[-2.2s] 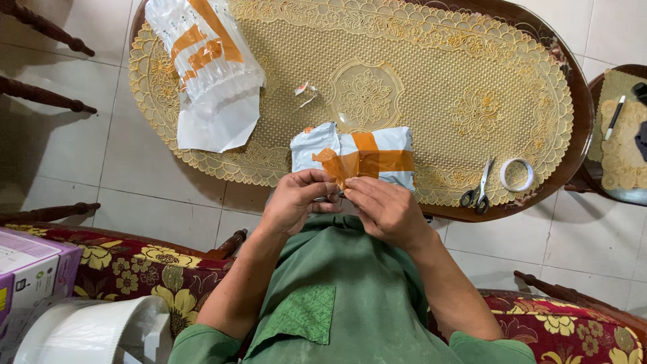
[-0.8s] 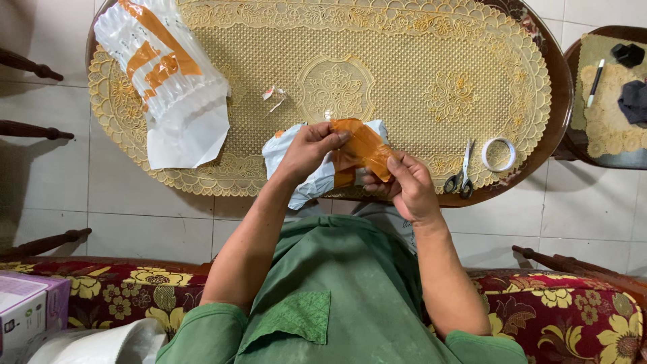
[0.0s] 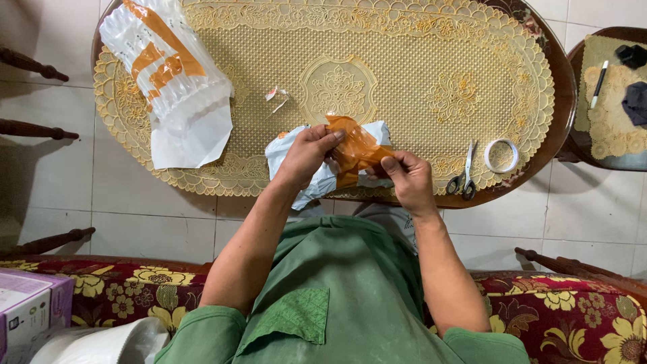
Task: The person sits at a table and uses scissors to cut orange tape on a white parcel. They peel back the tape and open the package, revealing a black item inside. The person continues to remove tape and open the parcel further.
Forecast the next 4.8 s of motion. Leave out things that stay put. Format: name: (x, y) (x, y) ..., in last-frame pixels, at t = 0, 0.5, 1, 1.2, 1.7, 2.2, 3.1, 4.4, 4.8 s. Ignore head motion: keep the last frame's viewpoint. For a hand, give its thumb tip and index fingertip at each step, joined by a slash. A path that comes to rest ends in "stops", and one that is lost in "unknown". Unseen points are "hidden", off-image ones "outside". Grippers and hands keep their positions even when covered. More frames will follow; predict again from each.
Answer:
white parcel with orange tape: (328, 162) (327, 162) (329, 161) (332, 160) (330, 160) (328, 160) (336, 169) (342, 163) (343, 164)
strip of orange tape: (359, 142) (352, 141) (370, 177) (370, 178) (365, 176) (364, 172) (364, 185) (358, 135) (356, 127)
left hand: (340, 132)/(341, 143) (338, 133)/(340, 144) (364, 156)/(361, 159) (367, 161)/(356, 162) (358, 168)/(354, 163) (354, 169)/(353, 166) (354, 172)/(361, 163) (344, 118)/(344, 107) (342, 115)/(344, 114)
right hand: (385, 159)/(376, 161) (377, 156)/(378, 151) (384, 169)/(379, 141) (370, 147)/(370, 156) (369, 141)/(371, 146) (368, 136)/(376, 155) (362, 151)/(363, 138) (453, 188)/(468, 171) (452, 188)/(460, 177)

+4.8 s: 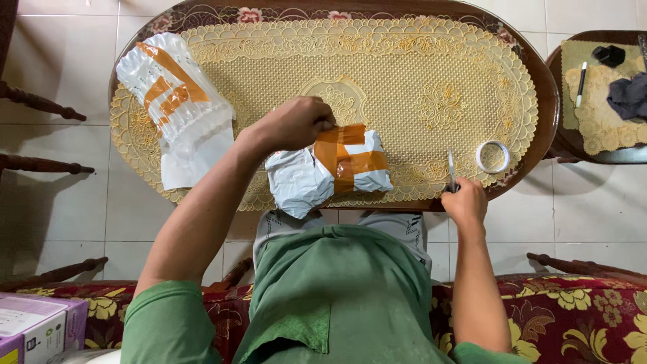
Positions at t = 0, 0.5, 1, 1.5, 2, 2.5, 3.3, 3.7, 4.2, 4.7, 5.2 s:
white parcel with orange tape: (330, 170) (331, 168) (333, 170) (334, 170) (332, 170) (328, 174) (328, 174) (328, 174) (328, 174) (328, 174) (328, 183)
black-handled scissors: (452, 179) (401, 193) (380, 172) (373, 168) (374, 163) (371, 159) (424, 155) (410, 150) stops
strip of orange tape: (342, 135) (363, 152) (364, 154) (362, 151) (362, 149) (373, 140) (332, 139) (343, 147) (338, 160) (341, 75) outside
left hand: (327, 126)/(330, 125) (346, 132)/(348, 136) (351, 130)/(355, 133) (352, 130)/(353, 135) (351, 129)/(353, 131) (362, 120)/(364, 121) (318, 142)/(326, 141) (330, 155)/(336, 151) (331, 166)/(331, 149) (265, 159)/(264, 151) (275, 152)/(277, 147)
right hand: (448, 192)/(455, 181) (408, 213)/(402, 184) (393, 197)/(386, 167) (384, 186)/(381, 153) (385, 181)/(375, 161) (384, 177)/(372, 153) (425, 172)/(423, 168) (384, 150)/(376, 143) (368, 150)/(366, 145) (386, 85)/(381, 85) outside

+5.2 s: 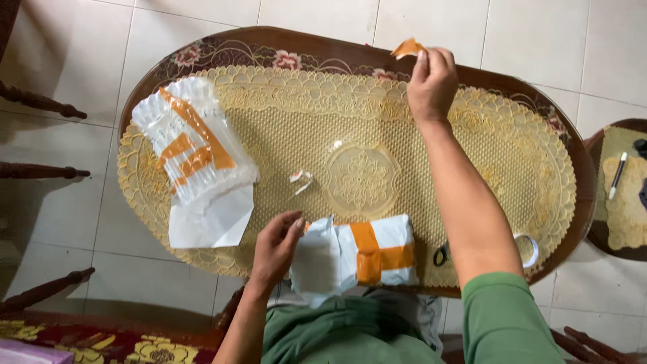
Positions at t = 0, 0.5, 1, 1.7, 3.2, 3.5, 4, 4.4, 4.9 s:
white parcel with orange tape: (352, 256) (355, 262) (344, 254) (345, 244) (343, 240) (346, 242) (341, 241) (345, 248) (342, 243)
strip of orange tape: (408, 49) (365, 62) (361, 65) (369, 100) stops
left hand: (301, 224)/(301, 215) (333, 254)/(325, 234) (348, 270)/(343, 246) (323, 269)/(286, 245) (326, 247)/(326, 249) (288, 233)/(290, 231) (286, 233)/(285, 239) (318, 219)/(300, 225) (337, 235)/(312, 216)
right hand: (424, 55)/(422, 57) (358, 84)/(364, 86) (365, 91)/(375, 81) (408, 253)/(408, 237) (403, 239)/(409, 217) (394, 234)/(402, 212) (399, 235)/(407, 216) (350, 257)/(348, 240) (391, 231)/(404, 213)

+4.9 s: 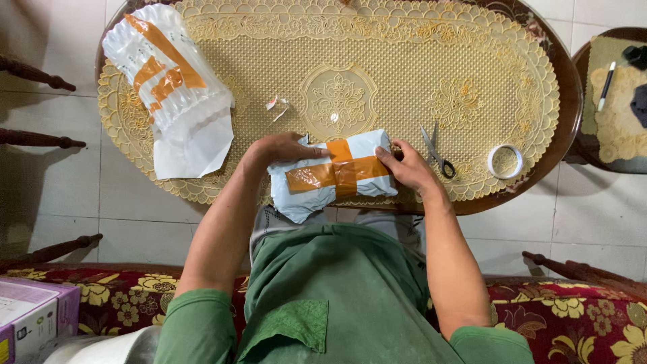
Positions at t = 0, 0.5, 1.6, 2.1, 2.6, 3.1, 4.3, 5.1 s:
white parcel with orange tape: (333, 172) (335, 180) (334, 142) (329, 145) (326, 143) (325, 145) (330, 156) (323, 166)
left hand: (324, 156)/(303, 147) (324, 180)/(311, 150) (322, 170)/(324, 118) (302, 169)/(317, 143) (312, 177)/(313, 137) (305, 174)/(312, 141) (309, 121)/(291, 114) (317, 172)/(311, 141)
right hand: (376, 149)/(393, 139) (375, 164)/(377, 152) (366, 158)/(383, 122) (366, 171)/(377, 138) (370, 158)/(367, 143) (339, 166)/(340, 146) (367, 147)/(371, 141) (370, 169)/(368, 146)

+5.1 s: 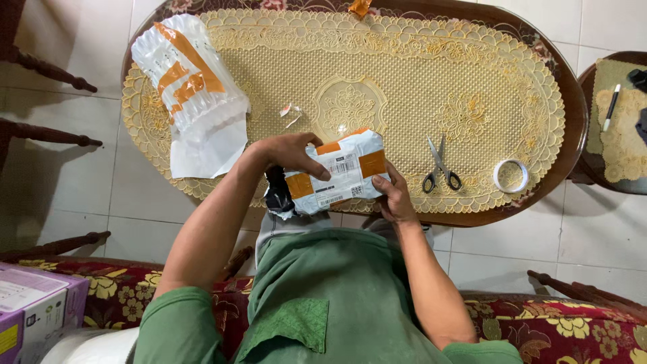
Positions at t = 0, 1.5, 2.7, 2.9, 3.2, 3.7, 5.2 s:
white parcel with orange tape: (329, 175) (333, 154) stops
black-handled scissors: (440, 167) (440, 167) (434, 163) (432, 163) (434, 164) (434, 170) (384, 187)
left hand: (323, 180)/(317, 151) (334, 181)/(332, 125) (340, 189)/(330, 171) (341, 190)/(328, 172) (326, 179)/(325, 164) (319, 173)/(316, 156) (320, 183)/(322, 189)
right hand: (374, 179)/(373, 157) (347, 185)/(349, 163) (427, 183)/(434, 164) (435, 183)/(440, 161) (434, 190)/(440, 163) (439, 188)/(439, 169) (401, 212)/(391, 185)

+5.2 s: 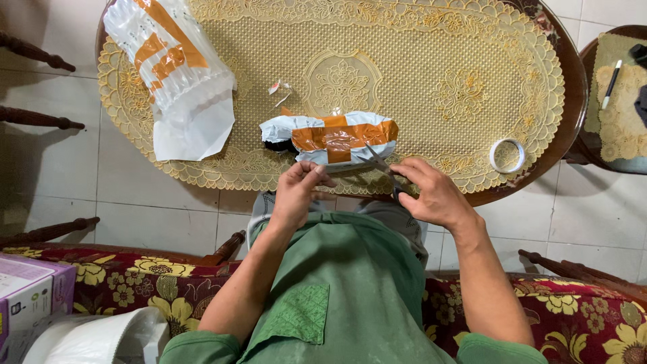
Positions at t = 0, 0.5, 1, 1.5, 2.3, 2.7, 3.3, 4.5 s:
black-handled scissors: (385, 169) (376, 176) (381, 186) (384, 183) (377, 163) (378, 161) (378, 159) (387, 156)
left hand: (319, 166)/(321, 173) (311, 167)/(324, 168) (317, 167)/(324, 166) (336, 155)/(338, 135) (341, 131)/(334, 120) (337, 130)/(332, 125) (333, 127)/(329, 128) (356, 142)/(350, 104)
right hand: (402, 196)/(392, 167) (381, 206)/(381, 178) (378, 210)/(376, 181) (400, 204)/(389, 179) (403, 182)/(387, 159) (405, 180)/(388, 155) (403, 178)/(383, 154) (409, 162)/(382, 148)

